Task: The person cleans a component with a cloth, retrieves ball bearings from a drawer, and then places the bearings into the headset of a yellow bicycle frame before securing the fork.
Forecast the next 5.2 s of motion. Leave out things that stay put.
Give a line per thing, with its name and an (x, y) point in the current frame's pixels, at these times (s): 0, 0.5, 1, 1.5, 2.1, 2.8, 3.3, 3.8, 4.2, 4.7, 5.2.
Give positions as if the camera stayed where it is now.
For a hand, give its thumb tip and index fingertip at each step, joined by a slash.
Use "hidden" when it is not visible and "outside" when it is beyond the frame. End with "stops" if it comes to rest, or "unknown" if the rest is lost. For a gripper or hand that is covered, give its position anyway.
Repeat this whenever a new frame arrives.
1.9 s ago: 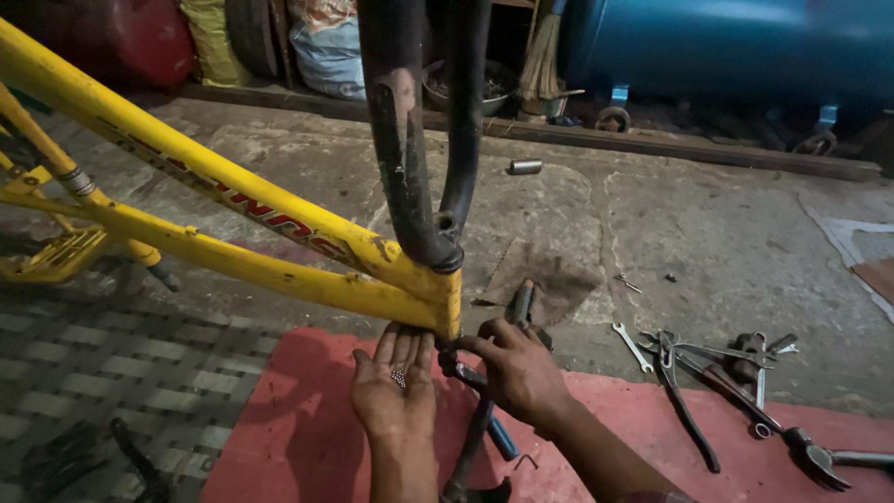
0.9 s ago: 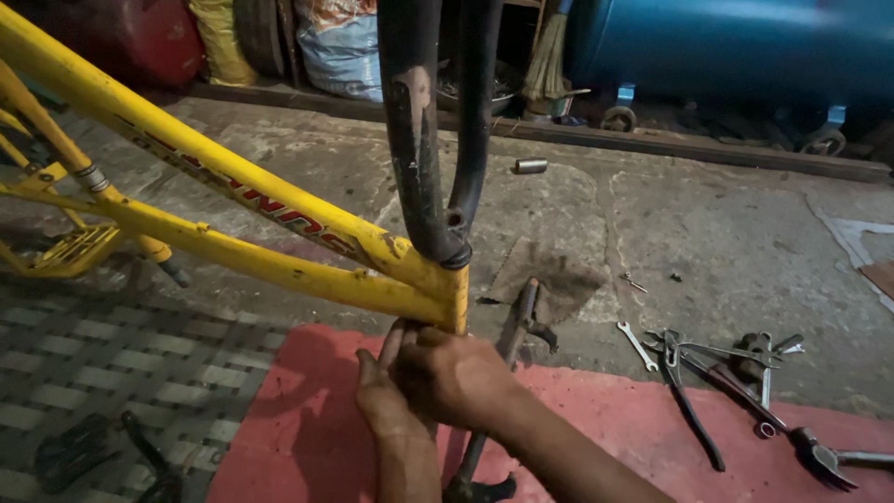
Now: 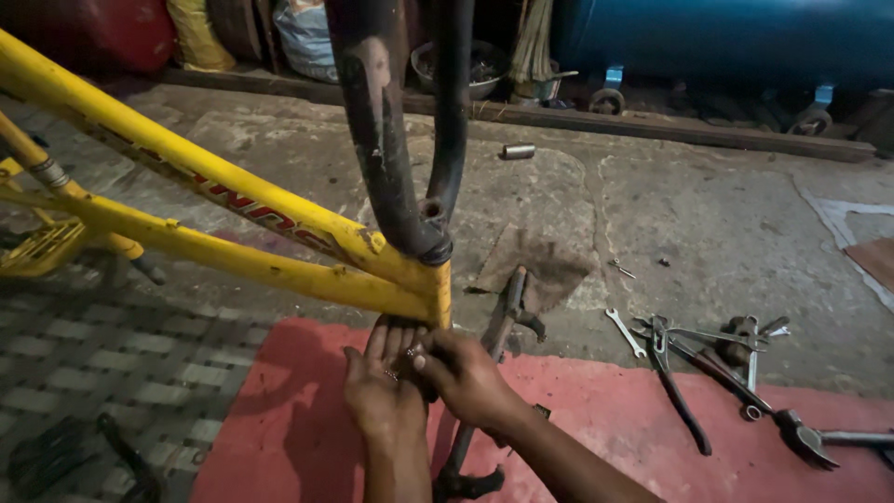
right hand: (416, 365)/(418, 368) (419, 367)/(418, 369) (484, 341)/(480, 346) (469, 330)/(467, 332) (477, 335)/(471, 334) (460, 340)/(459, 341) (454, 346)/(458, 345) (463, 349)/(465, 346) (469, 371)/(455, 346) stops

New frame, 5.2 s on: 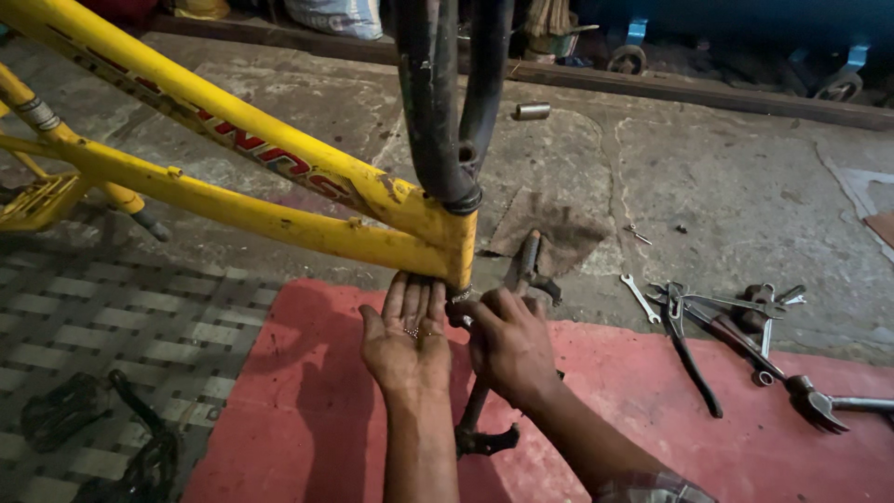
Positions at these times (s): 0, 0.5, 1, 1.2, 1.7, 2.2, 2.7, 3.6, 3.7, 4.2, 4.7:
small steel ball bearings: (412, 331) (409, 333) (410, 333) (408, 336) (409, 335) (407, 332) (407, 334) (407, 335) (407, 337) (415, 346) (412, 352)
left hand: (354, 307)/(404, 270) (353, 308)/(404, 272) (352, 309)/(403, 273) (351, 310)/(402, 273) (351, 310)/(402, 274) (350, 309)/(401, 274) (351, 310)/(402, 273) (351, 310)/(398, 276) (352, 311)/(399, 276) (370, 316)/(404, 283) (357, 321)/(403, 289)
right hand: (478, 327)/(461, 309) (475, 331)/(456, 314) (477, 326)/(461, 312) (483, 329)/(468, 293) (477, 329)/(465, 295) (476, 328)/(466, 298) (478, 323)/(463, 297) (481, 322)/(476, 285) (483, 322)/(483, 289) (480, 280)/(476, 293) (486, 286)/(483, 289)

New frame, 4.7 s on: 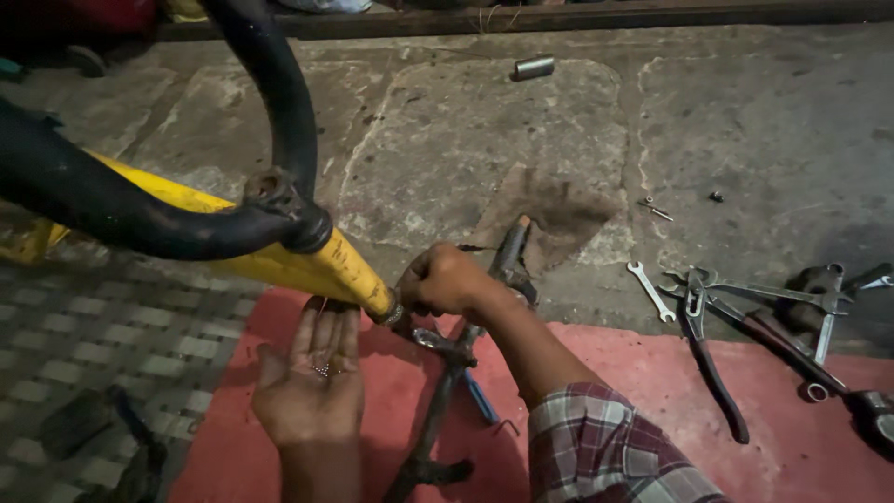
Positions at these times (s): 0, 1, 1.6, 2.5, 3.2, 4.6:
small steel ball bearings: (323, 369) (321, 367) (320, 361) (321, 352) (311, 359) (312, 353)
dark metal handlebar: (447, 384) (447, 384) (447, 384) (447, 384) (456, 340) (443, 382)
black bicycle fork: (196, 161) (196, 161) (196, 161) (196, 161) (203, 131) (266, 121)
left hand: (253, 343)/(317, 302) (250, 342)/(318, 300) (262, 339)/(311, 302) (256, 327)/(315, 289) (252, 331)/(311, 303) (268, 304)/(304, 286)
right hand: (405, 295)/(407, 297) (401, 294)/(403, 287) (401, 294)/(387, 283) (426, 319)/(417, 269) (347, 314)/(360, 294) (439, 383)/(433, 350)

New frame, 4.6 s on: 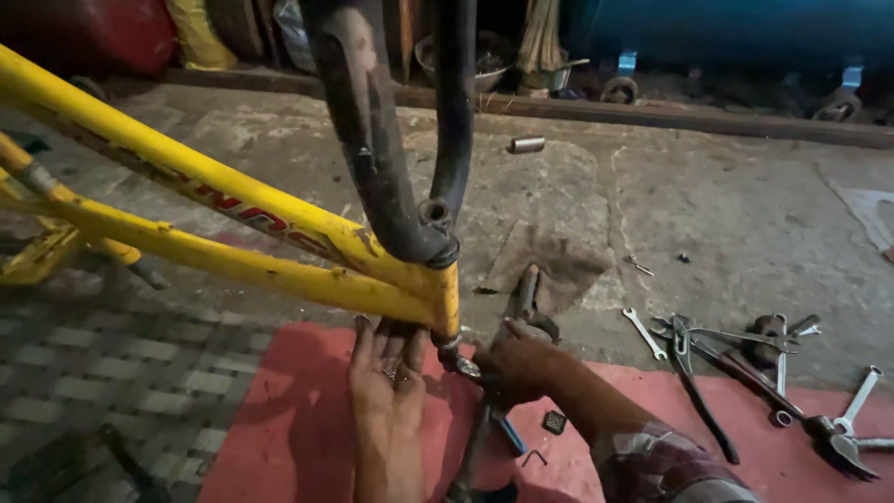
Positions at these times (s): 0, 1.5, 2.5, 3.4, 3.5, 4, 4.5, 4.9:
dark metal handlebar: (485, 416) (436, 364) (364, 326) stops
black bicycle fork: (408, 151) (423, 153) stops
left hand: (355, 324)/(382, 309) (370, 331)/(391, 316) (319, 341)/(385, 302) (324, 352)/(396, 313) (325, 353)/(396, 314) (348, 357)/(395, 319) (347, 347)/(387, 316) (348, 343)/(388, 314)
right hand: (500, 410)/(487, 378) (381, 405)/(395, 399) (390, 387)/(391, 381) (386, 386)/(403, 379) (397, 386)/(408, 373) (397, 371)/(405, 367) (490, 321)/(489, 337) (468, 339)/(464, 339)

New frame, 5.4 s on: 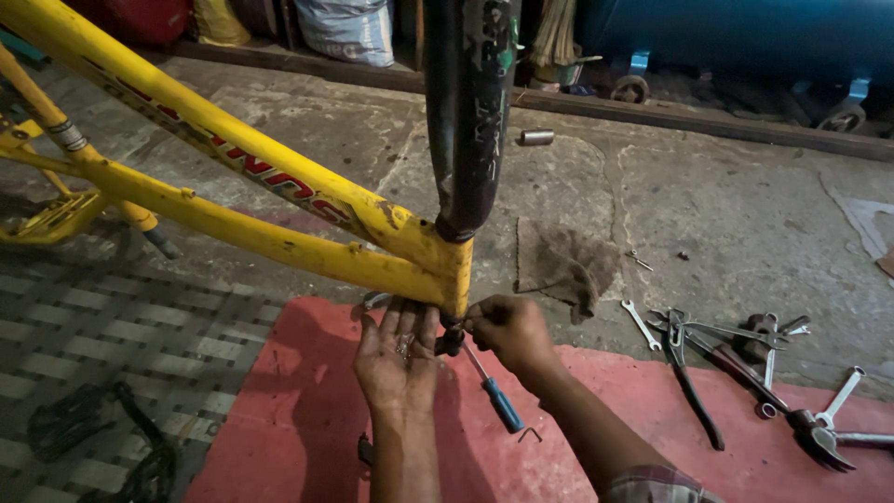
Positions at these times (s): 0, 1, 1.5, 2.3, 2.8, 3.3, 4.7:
right hand: (471, 322)/(471, 321) (488, 366)/(471, 318) (490, 358)/(463, 319) (407, 357)/(411, 353) (413, 365)/(418, 357) (473, 312)/(466, 310) (470, 305)/(467, 308)

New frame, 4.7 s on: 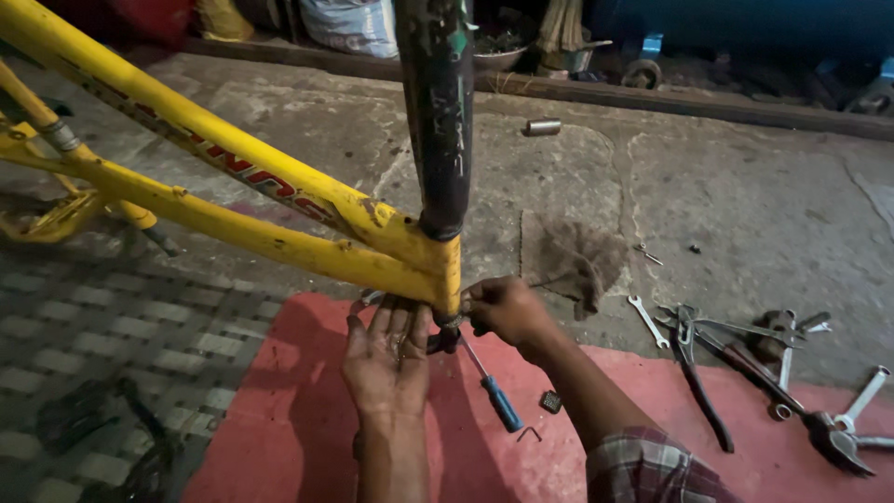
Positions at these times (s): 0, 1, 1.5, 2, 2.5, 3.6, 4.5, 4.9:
blue-handled screwdriver: (494, 394) (494, 394) (494, 394) (494, 394) (494, 394) (510, 400) (515, 389) (515, 389)
left hand: (346, 318)/(393, 296) (345, 330)/(391, 300) (342, 323)/(384, 296) (340, 313)/(369, 297) (345, 317)/(377, 298) (335, 322)/(388, 296) (342, 329)/(382, 303) (357, 327)/(397, 301)
right hand: (469, 304)/(466, 308) (475, 308)/(465, 307) (471, 313)/(463, 305) (486, 334)/(463, 312) (491, 344)/(451, 322) (461, 418)/(450, 378) (490, 317)/(468, 297) (516, 328)/(480, 305)

